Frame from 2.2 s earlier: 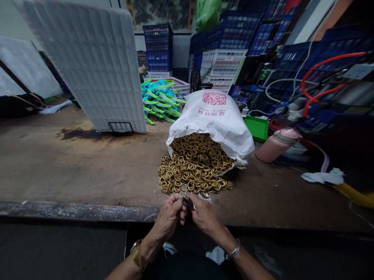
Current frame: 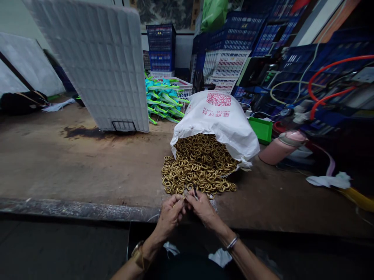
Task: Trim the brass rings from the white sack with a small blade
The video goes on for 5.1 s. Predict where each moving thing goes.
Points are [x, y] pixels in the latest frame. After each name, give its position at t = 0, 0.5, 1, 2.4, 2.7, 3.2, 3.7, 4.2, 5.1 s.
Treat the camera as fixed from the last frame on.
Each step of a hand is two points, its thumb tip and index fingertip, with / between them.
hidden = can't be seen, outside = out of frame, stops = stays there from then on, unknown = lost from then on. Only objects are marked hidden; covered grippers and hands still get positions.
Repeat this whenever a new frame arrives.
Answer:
small dark blade: [196, 194] [195, 194] [188, 200] [198, 192] [194, 193] [197, 197] [192, 198] [177, 195] [197, 189]
brass ring: hidden hidden hidden [185, 201] [184, 200] [186, 202] [185, 209] [169, 222] hidden
left hand: [185, 198]/[185, 206] [182, 199]/[183, 207] [184, 202]/[181, 209] [185, 206]/[188, 202] [184, 201]/[185, 206] [183, 200]/[183, 207] [184, 207]/[182, 213] [173, 207]/[176, 206] [186, 197]/[186, 198]
right hand: [185, 193]/[189, 203] [187, 194]/[187, 202] [198, 207]/[190, 198] [187, 196]/[191, 202] [185, 194]/[187, 203] [189, 195]/[189, 204] [202, 206]/[194, 201] [182, 198]/[178, 192] [187, 191]/[190, 197]

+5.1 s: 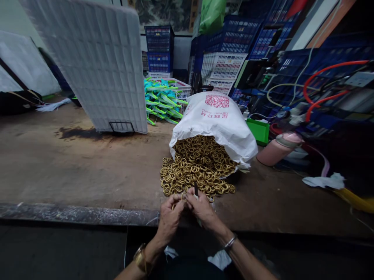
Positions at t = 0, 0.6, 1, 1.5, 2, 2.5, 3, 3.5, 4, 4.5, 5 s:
small dark blade: [196, 191] [191, 195] [194, 195] [184, 206] [181, 199] [184, 200] [189, 200] [192, 199] [183, 208] [183, 209] [176, 195]
brass ring: [184, 198] [182, 199] [183, 200] [179, 205] [156, 218] [165, 220] hidden hidden hidden hidden hidden
brass ring: hidden hidden hidden hidden hidden [180, 204] [179, 205] [180, 208] [178, 207] [178, 208] [172, 212]
left hand: [185, 200]/[185, 201] [184, 201]/[183, 209] [182, 200]/[182, 207] [182, 202]/[179, 210] [159, 200]/[162, 205] [169, 202]/[169, 207] [181, 205]/[182, 209] [181, 206]/[179, 212] [178, 203]/[176, 210] [177, 206]/[174, 214] [170, 205]/[172, 211]
right hand: [186, 194]/[189, 199] [183, 194]/[186, 202] [187, 194]/[188, 203] [193, 209]/[186, 201] [188, 204]/[184, 198] [187, 204]/[183, 202] [182, 198]/[183, 207] [185, 199]/[186, 208] [193, 217]/[183, 210] [192, 216]/[183, 213] [186, 199]/[181, 193]

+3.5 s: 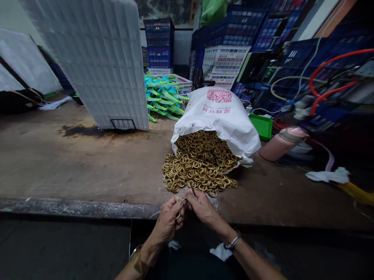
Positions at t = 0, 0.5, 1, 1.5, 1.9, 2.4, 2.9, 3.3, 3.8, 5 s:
small dark blade: [194, 193] [186, 202] [186, 204] [178, 190] [188, 187] [206, 185] [204, 186] [202, 184] [207, 186] [199, 188]
brass ring: [183, 201] [181, 201] [181, 202] [174, 205] [170, 211] hidden hidden hidden hidden hidden
brass ring: hidden hidden hidden hidden hidden hidden hidden hidden [199, 190] [189, 190]
left hand: [183, 199]/[181, 206] [180, 197]/[178, 204] [179, 200]/[177, 208] [173, 199]/[175, 205] [173, 196]/[175, 201] [189, 187]/[189, 189] [191, 190]/[192, 190] [193, 196]/[195, 188] [190, 191]/[191, 194] [190, 191]/[189, 200]
right hand: [187, 193]/[188, 202] [195, 211]/[185, 204] [194, 210]/[185, 207] [188, 193]/[183, 188] [191, 189]/[186, 188] [195, 186]/[196, 193] [195, 186]/[198, 193] [194, 185]/[196, 193] [199, 181]/[199, 188] [189, 188]/[192, 194]

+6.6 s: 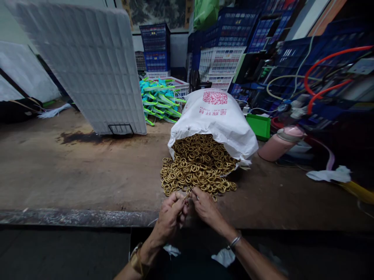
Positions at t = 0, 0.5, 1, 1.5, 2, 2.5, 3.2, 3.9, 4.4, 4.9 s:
small dark blade: [194, 195] [195, 195] [194, 198] [201, 200] [201, 210] [202, 212] [199, 214] [187, 192] [206, 202] [206, 205]
brass ring: [188, 198] [184, 201] [186, 212] [189, 221] [190, 229] [191, 224] [205, 253] hidden hidden hidden
left hand: [184, 198]/[184, 205] [183, 198]/[180, 202] [187, 206]/[187, 211] [191, 216]/[188, 219] [192, 224]/[190, 228] [191, 227]/[187, 230] [205, 255]/[199, 258] unknown
right hand: [195, 197]/[193, 200] [187, 194]/[189, 202] [185, 196]/[189, 206] [189, 204]/[193, 210] [190, 213]/[193, 220] [194, 213]/[193, 222] [208, 221]/[201, 218] [195, 197]/[191, 192] [198, 201]/[198, 202] [198, 205]/[201, 209]

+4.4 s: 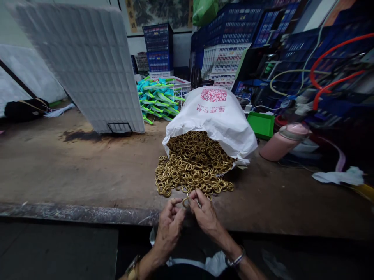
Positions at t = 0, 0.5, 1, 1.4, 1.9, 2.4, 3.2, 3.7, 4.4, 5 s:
small dark blade: [198, 201] [199, 204] [204, 205] [191, 215] [189, 201] [191, 199] [196, 201] [199, 200] [186, 209] [195, 201]
brass ring: [186, 203] [189, 209] [192, 212] [187, 213] [185, 217] [173, 225] hidden hidden hidden [175, 230]
left hand: [184, 207]/[182, 203] [191, 210]/[190, 220] [192, 210]/[191, 219] [191, 212]/[188, 220] [184, 213]/[187, 221] [177, 206]/[177, 213] [188, 206]/[186, 212] [189, 208]/[187, 215] [186, 205]/[183, 210] [183, 209]/[184, 214]
right hand: [190, 199]/[191, 201] [190, 204]/[193, 208] [196, 204]/[196, 211] [202, 225]/[191, 217] [198, 207]/[193, 199] [198, 203]/[193, 199] [186, 202]/[189, 211] [190, 202]/[191, 209] [197, 217]/[188, 209] [201, 209]/[195, 200]

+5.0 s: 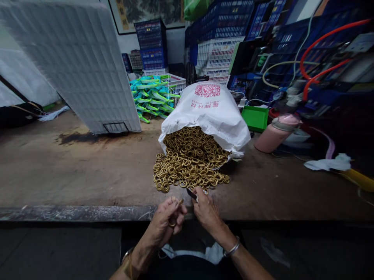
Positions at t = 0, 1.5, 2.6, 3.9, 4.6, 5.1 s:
small dark blade: [192, 194] [195, 192] [193, 191] [187, 196] [192, 192] [181, 206]
brass ring: hidden [182, 202] [180, 200] [177, 203] [178, 203] [174, 204]
right hand: [198, 201]/[192, 194] [183, 195]/[187, 203] [182, 194]/[185, 204] [176, 197]/[180, 210] [181, 196]/[182, 207] [189, 214]/[179, 208]

